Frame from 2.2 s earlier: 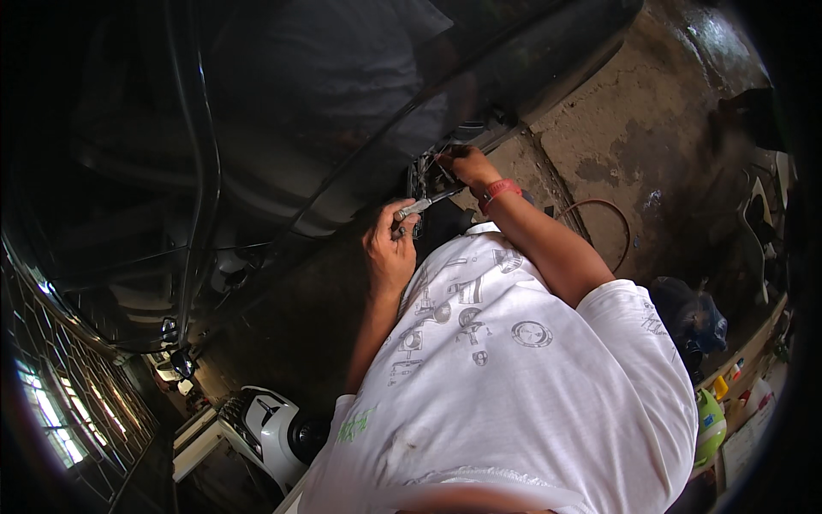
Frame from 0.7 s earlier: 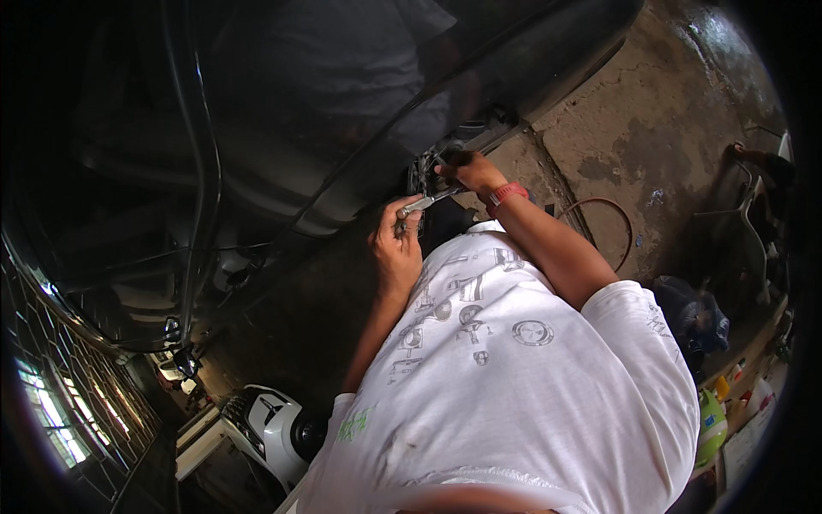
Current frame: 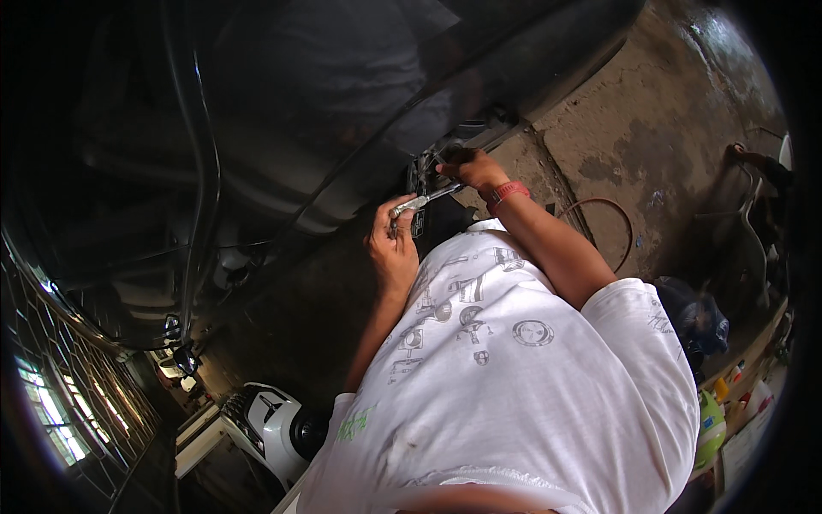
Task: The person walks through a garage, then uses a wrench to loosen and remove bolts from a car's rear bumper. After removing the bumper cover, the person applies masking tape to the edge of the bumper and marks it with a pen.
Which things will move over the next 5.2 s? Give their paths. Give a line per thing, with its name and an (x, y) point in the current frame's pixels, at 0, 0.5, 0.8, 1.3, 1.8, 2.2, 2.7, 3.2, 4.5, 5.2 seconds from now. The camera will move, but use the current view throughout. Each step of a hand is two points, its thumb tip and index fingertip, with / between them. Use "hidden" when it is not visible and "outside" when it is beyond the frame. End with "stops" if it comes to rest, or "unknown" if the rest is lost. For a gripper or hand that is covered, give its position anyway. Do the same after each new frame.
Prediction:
chrome ratchet wrench: (428, 198) (427, 198) (429, 204) (377, 249) (348, 284) (388, 254) (402, 253) (406, 253) stops
dark gray fuel filler door: (417, 193) (417, 193) (417, 193) (417, 193) (417, 193) (417, 193) (413, 215) (413, 223) (424, 234) (427, 237)
black pen: (393, 229) (391, 230) (392, 232) (314, 278) (331, 259) (391, 261) (402, 262) (411, 265) stops
left hand: (409, 207)/(408, 201) (407, 208)/(406, 202) (407, 210)/(407, 204) (307, 251)/(324, 237) (338, 233)/(346, 247) (417, 248)/(393, 252) (416, 243)/(400, 256) (411, 245)/(404, 257) (414, 246)/(407, 257) (417, 249)/(409, 257)
right hand: (438, 164)/(446, 164) (435, 160)/(441, 157) (436, 153)/(439, 154) (437, 156)/(439, 155) (443, 159)/(444, 153) (436, 157)/(437, 157) (429, 149)/(435, 156) (426, 151)/(433, 156) (426, 150)/(435, 145) (428, 152)/(436, 147)

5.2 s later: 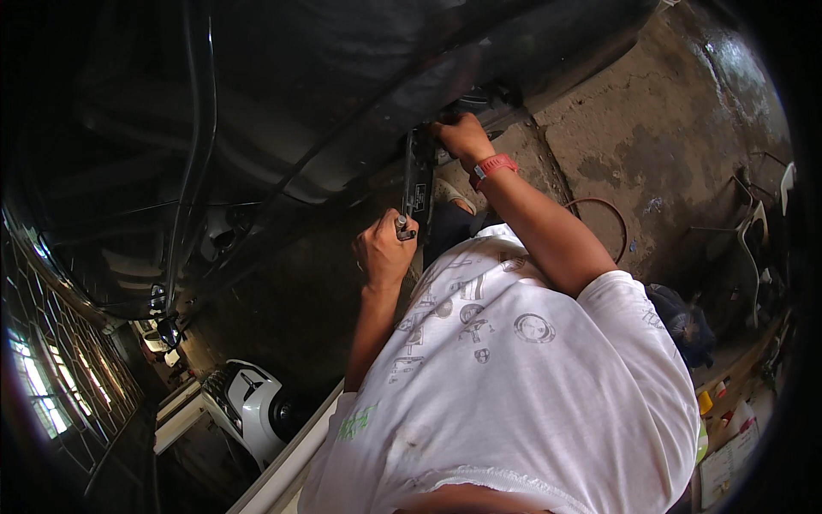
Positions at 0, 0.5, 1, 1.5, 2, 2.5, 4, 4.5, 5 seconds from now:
chrome ratchet wrench: (401, 224) (401, 224) (403, 223) (402, 223) (402, 221) (405, 223) (453, 192) (456, 191) (436, 265)
dark gray fuel filler door: (417, 184) (419, 183) (419, 184) (421, 182) (421, 184) (440, 194) (476, 159) (479, 156) (478, 179)
black pen: (406, 235) (406, 236) (407, 234) (407, 235) (406, 232) (406, 235) (456, 200) (442, 230) (426, 263)
left hand: (408, 217)/(399, 225) (409, 218)/(399, 226) (408, 217)/(400, 226) (409, 216)/(400, 225) (407, 215)/(399, 228) (419, 219)/(408, 233) (464, 191)/(457, 193) (471, 187)/(459, 191) (446, 250)/(446, 241)
right hand: (427, 125)/(436, 122) (427, 127)/(435, 122) (427, 126)/(436, 125) (428, 126)/(436, 122) (425, 125)/(437, 122) (482, 157)/(484, 151) (505, 155)/(509, 143) (500, 152)/(505, 140) (542, 222)/(543, 216)

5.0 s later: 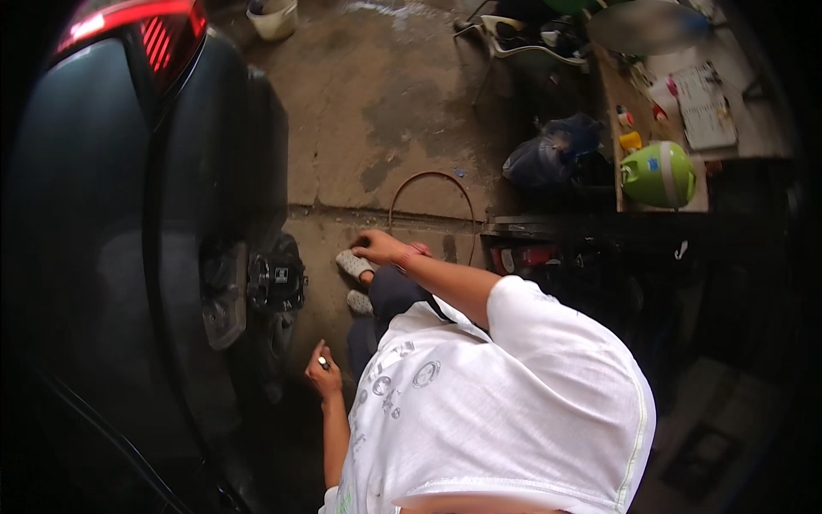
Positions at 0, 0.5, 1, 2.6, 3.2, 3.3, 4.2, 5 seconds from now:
chrome ratchet wrench: (322, 362) (415, 282) (513, 144) (618, 76) (616, 88) (616, 88) hidden hidden
black pen: (326, 368) (396, 291) (491, 159) (608, 84) (602, 91) (602, 91) (511, 73) (419, 106)
left hand: (325, 345)/(320, 341) (414, 268)/(410, 261) (504, 147)/(497, 143) (608, 91)/(612, 96) (604, 99)/(611, 104) (603, 99)/(611, 104) (521, 70)/(509, 78) (422, 93)/(421, 107)
right hand: (351, 252)/(351, 248) (452, 241)/(445, 238) (532, 155)/(525, 152) (612, 100)/(613, 97) (621, 99)/(623, 101) (621, 99)/(623, 101) (594, 90)/(598, 93) (471, 36)/(473, 52)

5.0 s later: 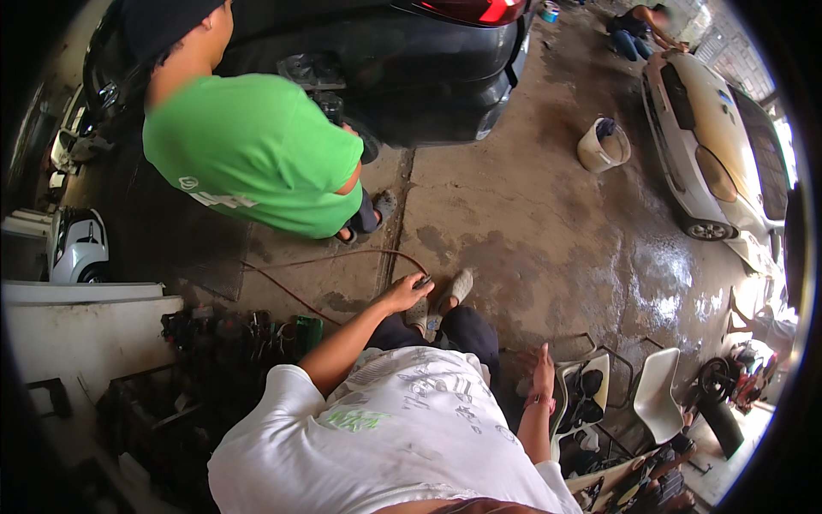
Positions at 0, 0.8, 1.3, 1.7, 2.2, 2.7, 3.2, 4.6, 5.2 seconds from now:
dark gray fuel filler door: (326, 107) (301, 126) (297, 145) (288, 148) (294, 157) (283, 157) (275, 184) (643, 231) (696, 220)
black pen: (421, 281) (311, 158) (310, 174) (298, 175) (305, 184) (286, 186) hidden (612, 182) (685, 185)
left hand: (434, 284)/(427, 284) (318, 144)/(320, 151) (311, 154)/(312, 162) (299, 160)/(305, 164) (308, 170)/(309, 176) (291, 170)/(295, 174) (273, 190)/(276, 195) (630, 179)/(628, 181) (696, 190)/(692, 190)
right hand: (542, 343)/(526, 347) (456, 184)/(457, 182) (325, 121)/(320, 113) (317, 132)/(309, 120) (313, 150)/(325, 145) (318, 121)/(316, 116) (313, 167)/(288, 158) (642, 272)/(633, 264) (697, 255)/(688, 248)

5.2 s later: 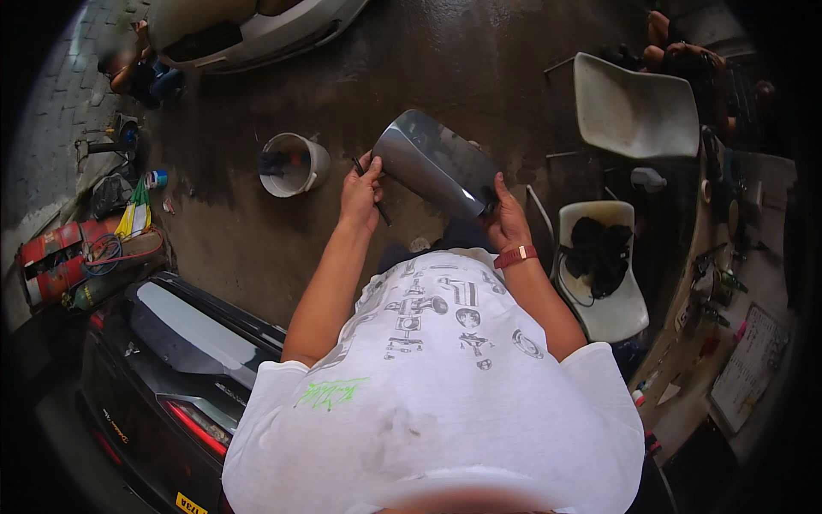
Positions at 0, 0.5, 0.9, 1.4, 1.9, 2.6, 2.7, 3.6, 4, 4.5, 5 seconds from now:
dark gray fuel filler door: (437, 163) (418, 8) outside outside outside outside stops
black pen: (371, 190) (358, 31) outside outside outside outside outside outside outside outside outside
left hand: (378, 157)/(380, 151) (363, 9)/(364, 12) outside outside outside outside outside outside outside outside outside
right hand: (500, 173)/(484, 175) (481, 2)/(470, 15) outside outside outside outside outside outside outside outside outside

